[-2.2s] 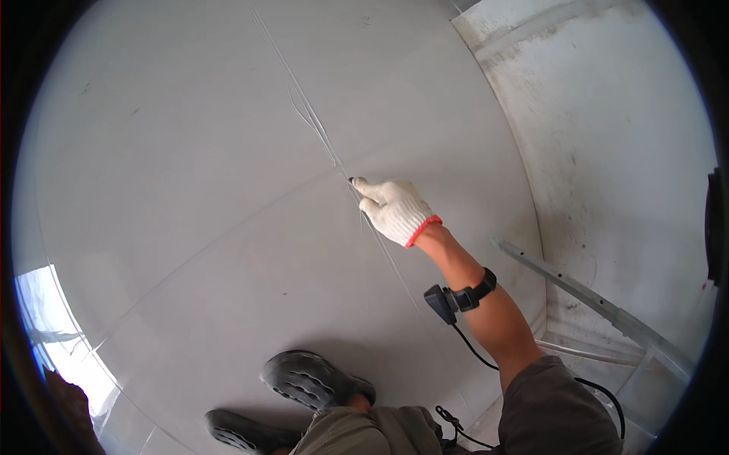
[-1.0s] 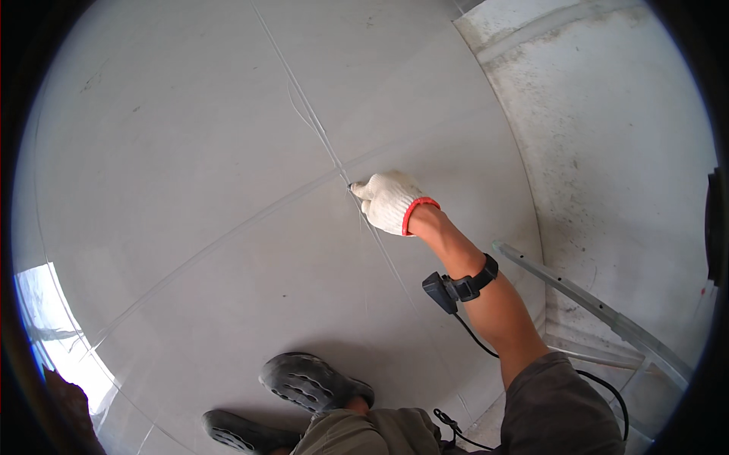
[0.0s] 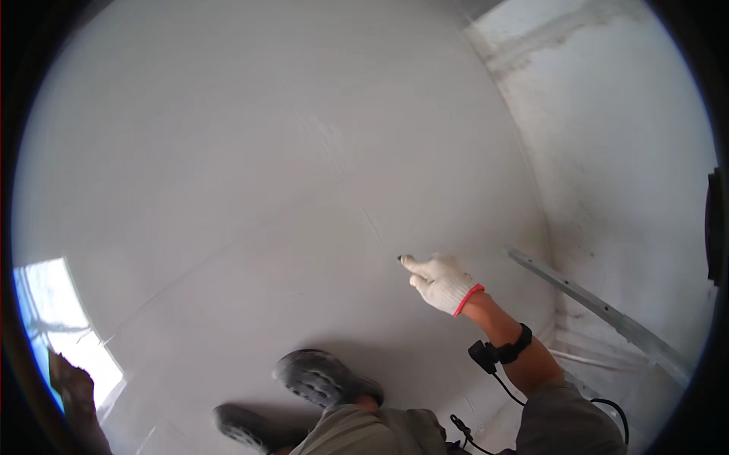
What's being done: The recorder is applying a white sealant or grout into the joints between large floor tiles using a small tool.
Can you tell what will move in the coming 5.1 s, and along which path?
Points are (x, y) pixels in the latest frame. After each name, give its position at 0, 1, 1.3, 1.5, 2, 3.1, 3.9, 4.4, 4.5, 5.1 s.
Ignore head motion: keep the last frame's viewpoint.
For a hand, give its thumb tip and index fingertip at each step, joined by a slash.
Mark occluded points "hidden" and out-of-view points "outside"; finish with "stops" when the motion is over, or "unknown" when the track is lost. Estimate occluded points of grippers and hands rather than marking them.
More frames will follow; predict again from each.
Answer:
small dark grout smoothing tool: (401, 258) (114, 338) (119, 265) (129, 260) (109, 316) (126, 320) (125, 329) (112, 312) stops
torn brown cardboard piece with grout smears: (72, 383) (113, 445) hidden hidden hidden (52, 338) (50, 333) stops
right hand: (421, 280)/(411, 270) (119, 318)/(111, 328) (133, 264)/(119, 260) (140, 259)/(130, 256) (113, 329)/(115, 318) (129, 335)/(133, 324) (134, 352)/(132, 338) (122, 330)/(114, 316) stops

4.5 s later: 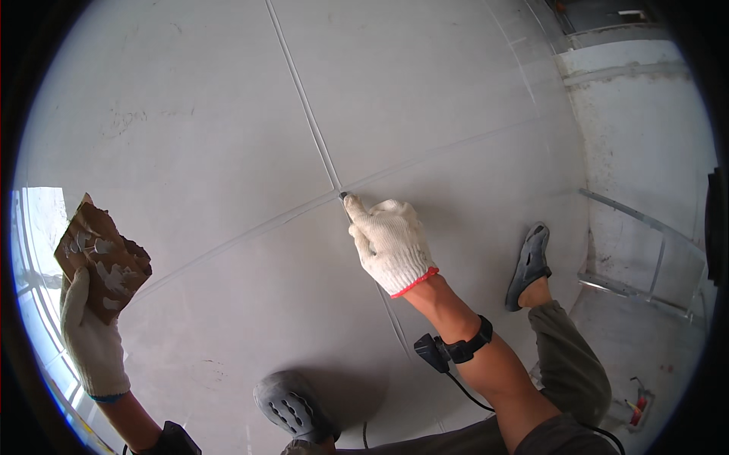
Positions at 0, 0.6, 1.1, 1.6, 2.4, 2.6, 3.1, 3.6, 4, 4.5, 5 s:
small dark grout smoothing tool: (344, 196) (347, 198) (345, 195) (344, 196) (349, 202) (347, 194) (348, 192) (348, 194) (346, 193) (350, 208) (370, 262)
right hand: (358, 221)/(347, 203) (359, 221)/(353, 203) (359, 222)/(357, 200) (360, 224)/(358, 204) (369, 234)/(364, 216) (363, 220)/(355, 199) (364, 216)/(355, 200) (360, 224)/(361, 203) (360, 223)/(361, 201) (366, 236)/(365, 216) (386, 285)/(382, 268)

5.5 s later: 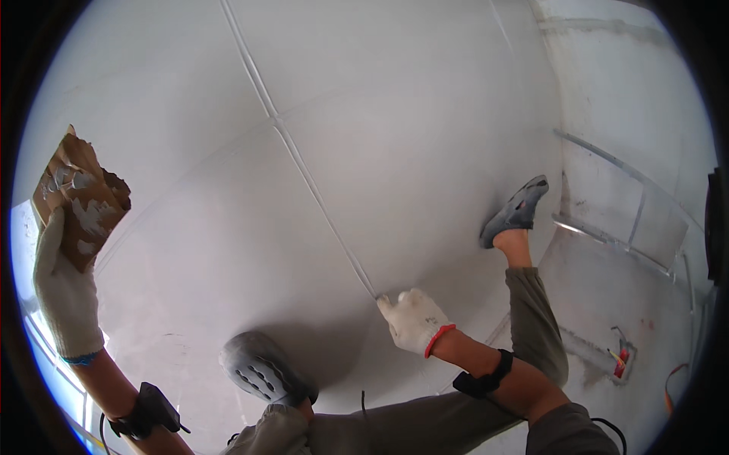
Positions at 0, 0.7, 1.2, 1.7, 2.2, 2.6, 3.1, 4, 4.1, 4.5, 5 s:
small dark grout smoothing tool: (379, 297) (413, 220) hidden (83, 54) (79, 68) hidden hidden hidden hidden hidden (27, 239)
torn brown cardboard piece with grout smears: (80, 199) (119, 236) (94, 201) (100, 259) hidden hidden hidden hidden hidden hidden hidden
left hand: (70, 243)/(55, 207) (77, 248)/(101, 209) (51, 237)/(113, 144) (89, 327)/(104, 225) unknown
right hand: (400, 316)/(391, 297) (472, 269)/(438, 216) unknown

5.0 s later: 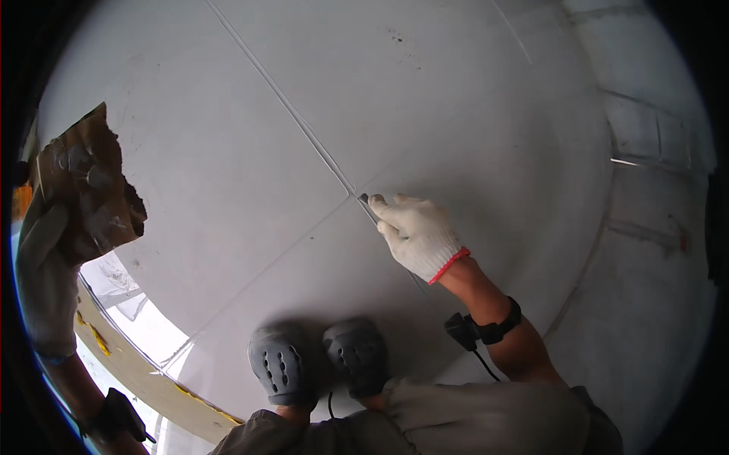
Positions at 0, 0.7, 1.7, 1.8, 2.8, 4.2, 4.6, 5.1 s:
small dark grout smoothing tool: (366, 199) (357, 184) (389, 204) (381, 194) (343, 161) (340, 158) (337, 161) (356, 186)
torn brown cardboard piece with grout smears: (89, 188) (79, 189) (58, 184) (58, 183) (56, 197) stops
right hand: (385, 220)/(375, 199) (379, 206)/(371, 184) (418, 231)/(401, 207) (410, 222)/(393, 196) (368, 187)/(350, 160) (364, 195)/(353, 162) (360, 192)/(352, 162) (389, 210)/(377, 188)

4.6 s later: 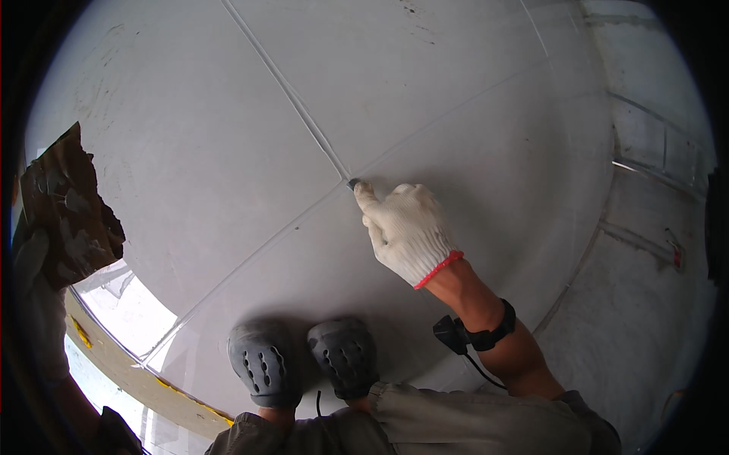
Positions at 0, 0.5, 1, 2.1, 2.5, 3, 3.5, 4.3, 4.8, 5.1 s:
small dark grout smoothing tool: (353, 184) (367, 209) (352, 186) (412, 281) (411, 274) (354, 186) stops
left hand: (29, 208)/(54, 187) (35, 226)/(48, 185) (33, 233)/(46, 177) (28, 223)/(48, 176) (27, 213)/(48, 171) (26, 215)/(52, 194) (30, 204)/(58, 183) stops
right hand: (370, 217)/(366, 187) (393, 236)/(385, 212) (370, 219)/(363, 189) (429, 300)/(424, 282) (431, 298)/(420, 278) (370, 224)/(365, 189) (372, 217)/(365, 183) (372, 212)/(360, 183) stops

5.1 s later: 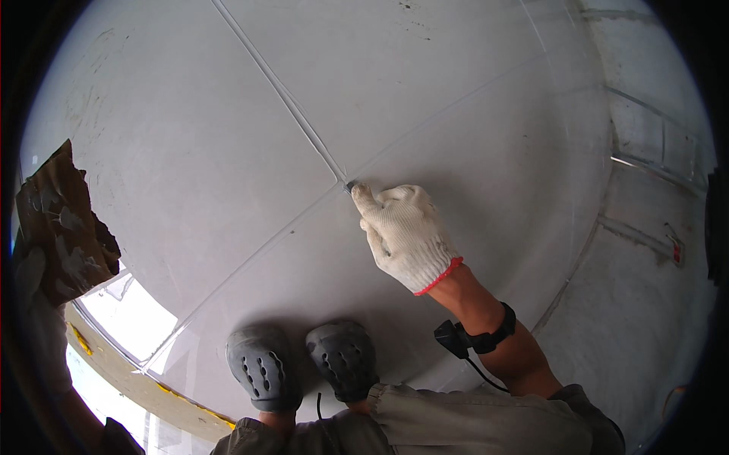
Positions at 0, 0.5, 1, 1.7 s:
small dark grout smoothing tool: (351, 187) (346, 186) (348, 183) (366, 205)
right hand: (371, 215)/(357, 186) (367, 215)/(356, 183) (379, 214)/(372, 192) (394, 234)/(388, 214)

